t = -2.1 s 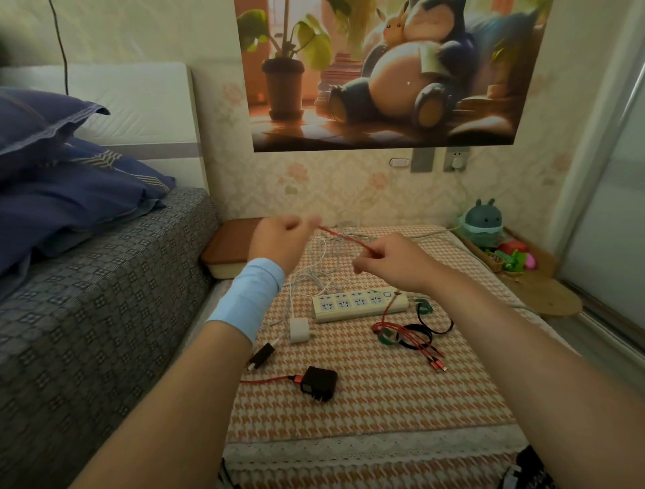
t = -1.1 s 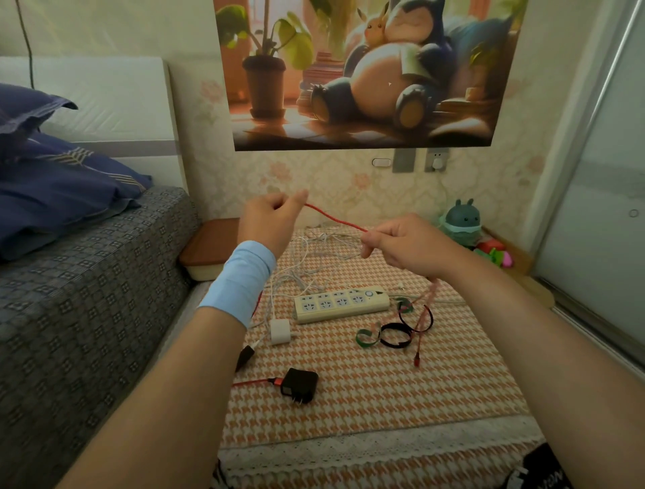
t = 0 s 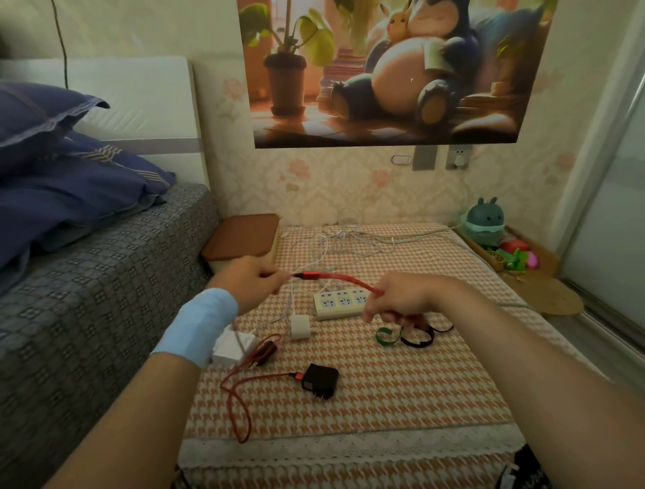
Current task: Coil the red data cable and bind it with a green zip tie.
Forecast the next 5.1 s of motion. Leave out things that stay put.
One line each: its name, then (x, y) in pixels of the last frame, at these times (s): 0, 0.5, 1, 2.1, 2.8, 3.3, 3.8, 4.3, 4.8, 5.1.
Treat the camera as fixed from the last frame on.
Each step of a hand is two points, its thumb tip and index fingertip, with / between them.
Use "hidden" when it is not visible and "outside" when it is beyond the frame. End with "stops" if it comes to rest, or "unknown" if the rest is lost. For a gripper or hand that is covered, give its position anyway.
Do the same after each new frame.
red data cable with black adapter: (287, 302) (261, 360) (291, 338) (339, 268) (346, 292) (361, 281) (365, 280) (356, 268) (337, 288) (340, 297)
left hand: (290, 271)/(270, 296) (249, 332)/(245, 339) (296, 292)/(303, 299) (293, 247)/(299, 255) (314, 245)/(323, 250) (336, 309)/(344, 303) (278, 290)/(297, 288) (316, 277)/(323, 281) (296, 261)/(304, 266) (290, 299)/(281, 319)
right hand: (366, 311)/(369, 321) (292, 358)/(306, 367) (315, 341)/(322, 347) (386, 283)/(387, 283) (316, 288)/(343, 302) (348, 266)/(344, 282) (353, 266)/(350, 283) (342, 269)/(342, 290) (320, 306)/(323, 321) (342, 307)/(339, 326)

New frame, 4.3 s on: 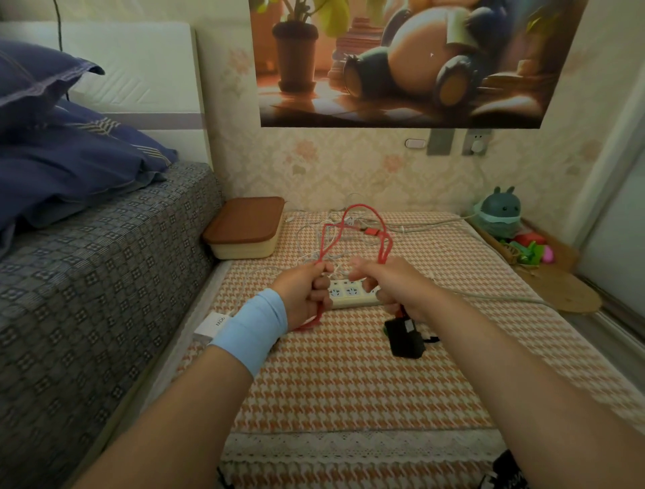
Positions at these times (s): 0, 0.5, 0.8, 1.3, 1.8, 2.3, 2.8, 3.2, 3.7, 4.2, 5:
red data cable with black adapter: (368, 257) (347, 277) (349, 287) (348, 316) (341, 278) (341, 273) (350, 300) (337, 297) (349, 305) (319, 302) (341, 302)
left hand: (323, 264)/(331, 270) (303, 247)/(311, 253) (295, 287)/(285, 308) (348, 331)/(353, 307) (323, 257)/(328, 275) (322, 263)/(331, 266) (337, 260)/(357, 265) (321, 258)/(323, 260) (330, 278)/(332, 303) (324, 283)/(334, 303) (349, 291)/(360, 302)
right hand: (352, 258)/(351, 280) (327, 296)/(330, 312) (351, 298)/(347, 318) (348, 305)/(345, 320) (352, 279)/(346, 296) (346, 264)/(339, 290) (325, 305)/(336, 313) (328, 299)/(328, 319) (339, 298)/(343, 313) (342, 310)/(336, 312) (393, 289)/(404, 311)

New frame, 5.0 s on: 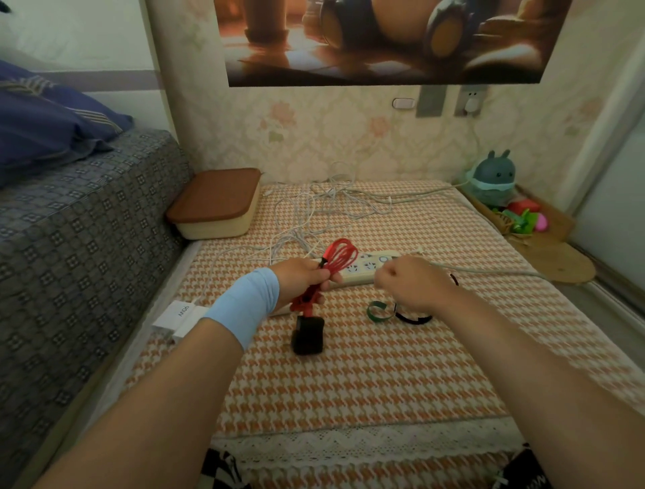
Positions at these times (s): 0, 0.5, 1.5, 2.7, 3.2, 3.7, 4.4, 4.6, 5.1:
red data cable with black adapter: (317, 284) (306, 281) (323, 283) (346, 297) (334, 305) (316, 284) (339, 267) (329, 282) (321, 289)
green cable tie: (379, 312) (344, 281) (348, 289) (341, 283) (336, 277) (316, 262) (338, 251) (332, 264) (321, 272)
left hand: (327, 272)/(339, 283) (304, 271)/(321, 274) (325, 257)/(324, 282) (341, 279)/(329, 298) (339, 278)/(347, 287) (313, 255)/(318, 278) (333, 247)/(343, 255) (329, 252)/(343, 258) (318, 262)/(325, 274)
right hand: (376, 268)/(388, 292) (349, 287)/(354, 293) (330, 275)/(328, 287) (352, 274)/(351, 261) (339, 267)/(340, 270) (320, 278)/(318, 268) (349, 256)/(345, 262) (340, 274)/(345, 281) (328, 280)/(329, 287)

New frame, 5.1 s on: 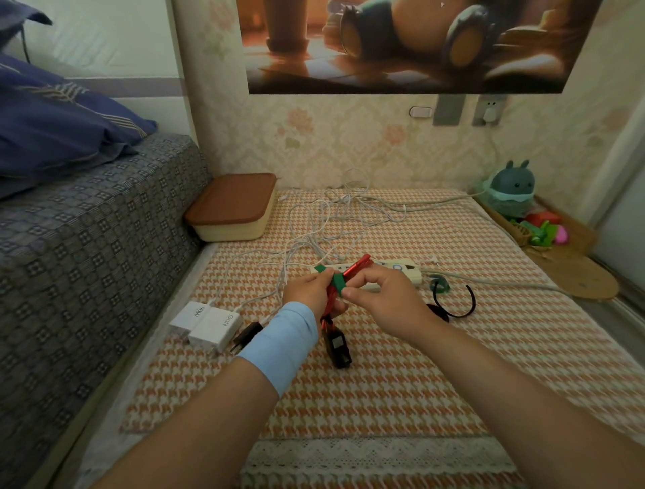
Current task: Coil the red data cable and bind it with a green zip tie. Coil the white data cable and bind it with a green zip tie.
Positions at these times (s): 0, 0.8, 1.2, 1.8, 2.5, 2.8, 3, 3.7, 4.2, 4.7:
red data cable with black adapter: (335, 296) (337, 293) (353, 278) (342, 306) (335, 310) (329, 332) (351, 339) (343, 337) (312, 342) (228, 375)
green cable tie: (336, 279) (340, 278) (346, 269) (355, 294) (348, 298) (357, 320) (362, 334) (362, 337) (330, 344) (227, 374)
left hand: (332, 269)/(339, 281) (341, 266)/(350, 279) (345, 260)/(348, 278) (356, 291)/(354, 291) (354, 307)/(349, 299) (367, 328)/(359, 316) (370, 345)/(361, 328) (361, 345)/(351, 325) (277, 348)/(292, 338) (223, 357)/(224, 314)
right hand: (342, 288)/(344, 295) (349, 279)/(351, 285) (382, 274)/(348, 287) (361, 305)/(349, 292) (356, 297)/(349, 283) (360, 312)/(358, 312) (363, 334)/(363, 334) (362, 332)/(360, 334) (333, 343)/(329, 339) (289, 321)/(285, 296)

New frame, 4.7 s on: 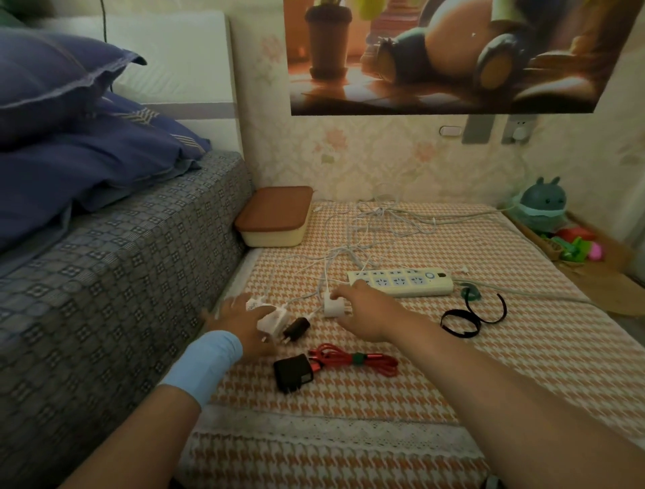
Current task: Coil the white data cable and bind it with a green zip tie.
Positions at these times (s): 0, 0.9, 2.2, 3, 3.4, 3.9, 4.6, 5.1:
white data cable with white adapter: (335, 305) (325, 289) (323, 289) (326, 277) (323, 328) (355, 358) (344, 353) (324, 362)
small black charger: (296, 329) (298, 318) (300, 320) (301, 312) stops
white rectangular charger: (272, 321) (290, 291) stops
white rectangular charger: (254, 305) (267, 282) stops
left hand: (275, 345)/(275, 309) (303, 317)/(297, 307) (308, 317)/(309, 303) (309, 274)/(313, 272) (342, 284)/(350, 283) (386, 293)/(375, 283) (343, 235)/(343, 252) (318, 279)/(307, 275)
right hand: (334, 316)/(329, 295) (321, 299)/(319, 283) (329, 300)/(320, 281) (320, 289)/(320, 255) (349, 297)/(344, 284) (381, 278)/(380, 290) (397, 323)/(371, 308) (386, 263)/(376, 259)

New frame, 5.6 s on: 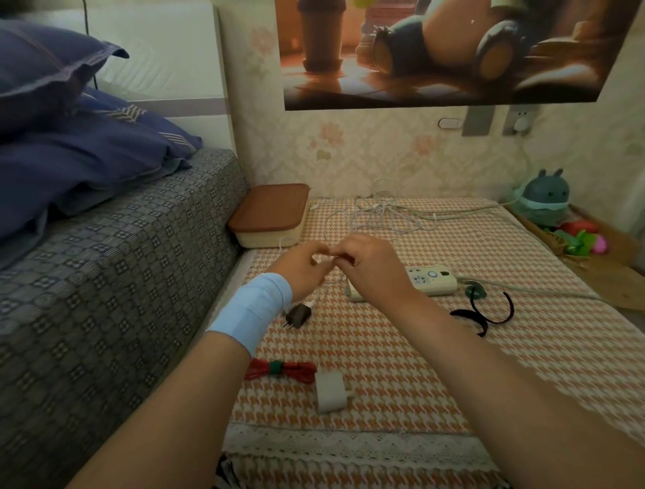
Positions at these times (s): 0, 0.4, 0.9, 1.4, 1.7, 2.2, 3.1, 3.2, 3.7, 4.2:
white data cable with white adapter: (328, 381) (314, 368) (321, 379) (319, 377) (325, 388) (405, 348) (436, 369) stops
green cable tie: (476, 291) (476, 291) (476, 291) (476, 291) (476, 291) (476, 291) (466, 293) (463, 292) (448, 263) (399, 290)
left hand: (331, 261)/(334, 256) (244, 217)/(260, 227) (318, 267)/(329, 275) (298, 255)/(282, 274) (275, 281)/(261, 279) (342, 297)/(324, 308) (440, 286)/(447, 285) (444, 286)/(448, 281) (448, 267)/(439, 256) (388, 281)/(393, 279)
right hand: (334, 257)/(331, 250) (349, 287)/(350, 292) (311, 282)/(309, 289) (331, 313)/(333, 323) (286, 365)/(326, 368) (387, 356)/(400, 354) (487, 290)/(460, 274) (482, 289)/(461, 280) (454, 265)/(444, 252) (426, 291)/(416, 288)

